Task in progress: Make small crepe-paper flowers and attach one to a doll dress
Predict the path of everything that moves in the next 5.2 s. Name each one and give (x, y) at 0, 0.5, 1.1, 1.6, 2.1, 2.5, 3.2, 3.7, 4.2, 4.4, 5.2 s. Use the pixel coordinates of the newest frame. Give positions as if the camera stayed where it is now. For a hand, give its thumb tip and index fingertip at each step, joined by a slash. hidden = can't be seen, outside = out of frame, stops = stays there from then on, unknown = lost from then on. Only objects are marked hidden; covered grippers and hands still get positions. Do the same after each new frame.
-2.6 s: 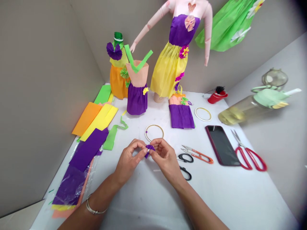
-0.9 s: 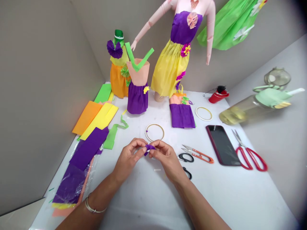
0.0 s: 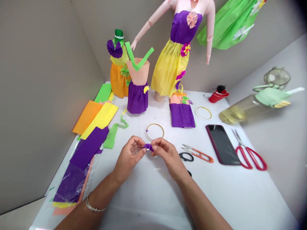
small purple crepe-paper flower: (148, 147) (150, 148) (150, 149) (152, 148) (153, 151) (153, 152) (154, 154) (148, 141) (151, 145) (151, 146) (150, 150)
left hand: (148, 149)/(143, 146) (147, 147)/(145, 144) (149, 152)/(146, 145) (148, 147)/(147, 152) (149, 151)/(146, 155) (150, 152)/(146, 156) (151, 155)/(147, 158) (144, 143)/(143, 147) (141, 151)/(143, 151) (141, 152)/(144, 152) (150, 155)/(144, 154)
right hand: (152, 146)/(152, 147) (154, 145)/(155, 146) (154, 147)/(154, 149) (156, 146)/(156, 147) (156, 147)/(155, 149) (159, 147)/(157, 148) (156, 150)/(155, 152) (160, 140)/(160, 145) (145, 151)/(145, 152) (146, 150)/(144, 155) (155, 155)/(148, 146)

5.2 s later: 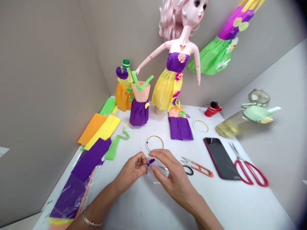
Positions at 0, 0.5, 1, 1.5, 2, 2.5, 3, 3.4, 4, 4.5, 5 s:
small purple crepe-paper flower: (151, 162) (151, 166) (151, 163) (151, 166) (153, 170) (151, 163) (153, 169) (151, 163) (152, 160) (149, 162) (148, 165)
left hand: (150, 166)/(145, 166) (146, 156)/(145, 162) (149, 160)/(147, 160) (150, 161)/(147, 161) (151, 164)/(150, 165) (148, 159)/(147, 159) (150, 164)/(149, 164) (148, 159)/(147, 160) (147, 159)/(146, 158) (142, 154)/(144, 155) (147, 160)/(148, 161)
right hand: (155, 166)/(148, 157) (152, 162)/(152, 166) (152, 158)/(152, 161) (152, 160)/(152, 159) (153, 162)/(153, 166) (154, 162)/(155, 164) (153, 162)/(154, 166) (156, 162)/(157, 163) (157, 158)/(158, 160) (155, 161)/(156, 162) (152, 164)/(153, 166)

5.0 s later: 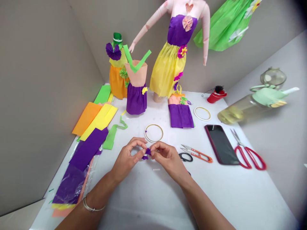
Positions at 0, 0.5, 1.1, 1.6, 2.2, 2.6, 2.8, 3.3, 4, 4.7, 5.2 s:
small purple crepe-paper flower: (147, 154) (146, 154) (148, 150) (148, 149) (145, 149) stops
thin tape roll with purple scrap: (153, 133) (153, 133) (153, 133) (153, 133) (153, 133) (154, 133) (153, 136) (151, 138) (156, 126) (153, 122) (155, 121)
black-handled scissors: (183, 160) (183, 160) (183, 160) (183, 160) (183, 160) (183, 160) (183, 160) (183, 160) (183, 160) (181, 156) (166, 149)
left hand: (146, 149)/(146, 150) (146, 150)/(145, 151) (144, 148)/(142, 149) (145, 147)/(143, 147) (143, 150)/(142, 150) (136, 143)/(135, 145) (137, 140)/(138, 137) (138, 140)/(140, 142) (144, 128)/(142, 130) stops
right hand: (151, 153)/(152, 154) (150, 153)/(151, 155) (153, 150)/(154, 151) (153, 148)/(153, 150) (164, 140)/(162, 140) (156, 142)/(152, 144) (157, 144)/(153, 145) (157, 147)/(154, 151) (184, 148)/(177, 142) (178, 162)/(172, 149) (164, 151)/(155, 148)

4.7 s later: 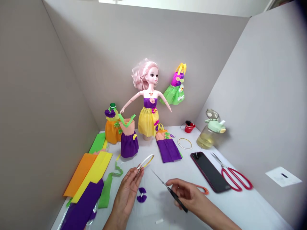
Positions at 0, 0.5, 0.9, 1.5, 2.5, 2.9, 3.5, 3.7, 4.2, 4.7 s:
thin tape roll with purple scrap: (146, 162) (147, 162) (146, 162) (150, 163) (137, 166) stops
black-handled scissors: (172, 192) (157, 187) (158, 188) (156, 188) (164, 188) (167, 188) stops
left hand: (137, 170)/(136, 170) (139, 170)/(138, 171) (138, 171)/(136, 171) (143, 172)/(141, 173) (137, 186)/(135, 190) (133, 183)/(132, 189) (134, 186)/(133, 189) (134, 186)/(134, 189) (132, 184)/(133, 188) (132, 184)/(132, 188)
right hand: (174, 201)/(166, 188) (158, 191)/(151, 191) (158, 190)/(151, 192) (156, 196)/(148, 190) (164, 192)/(159, 192) (149, 191)/(146, 190) (148, 189)/(146, 190) (149, 190)/(145, 190) (153, 199)/(147, 199) (152, 197)/(149, 200)

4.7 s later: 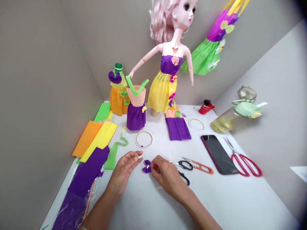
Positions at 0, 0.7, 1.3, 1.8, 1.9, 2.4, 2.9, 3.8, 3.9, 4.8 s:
left hand: (138, 156)/(138, 159) (144, 161)/(143, 163) stops
right hand: (156, 168)/(153, 171) (154, 164)/(151, 166) stops

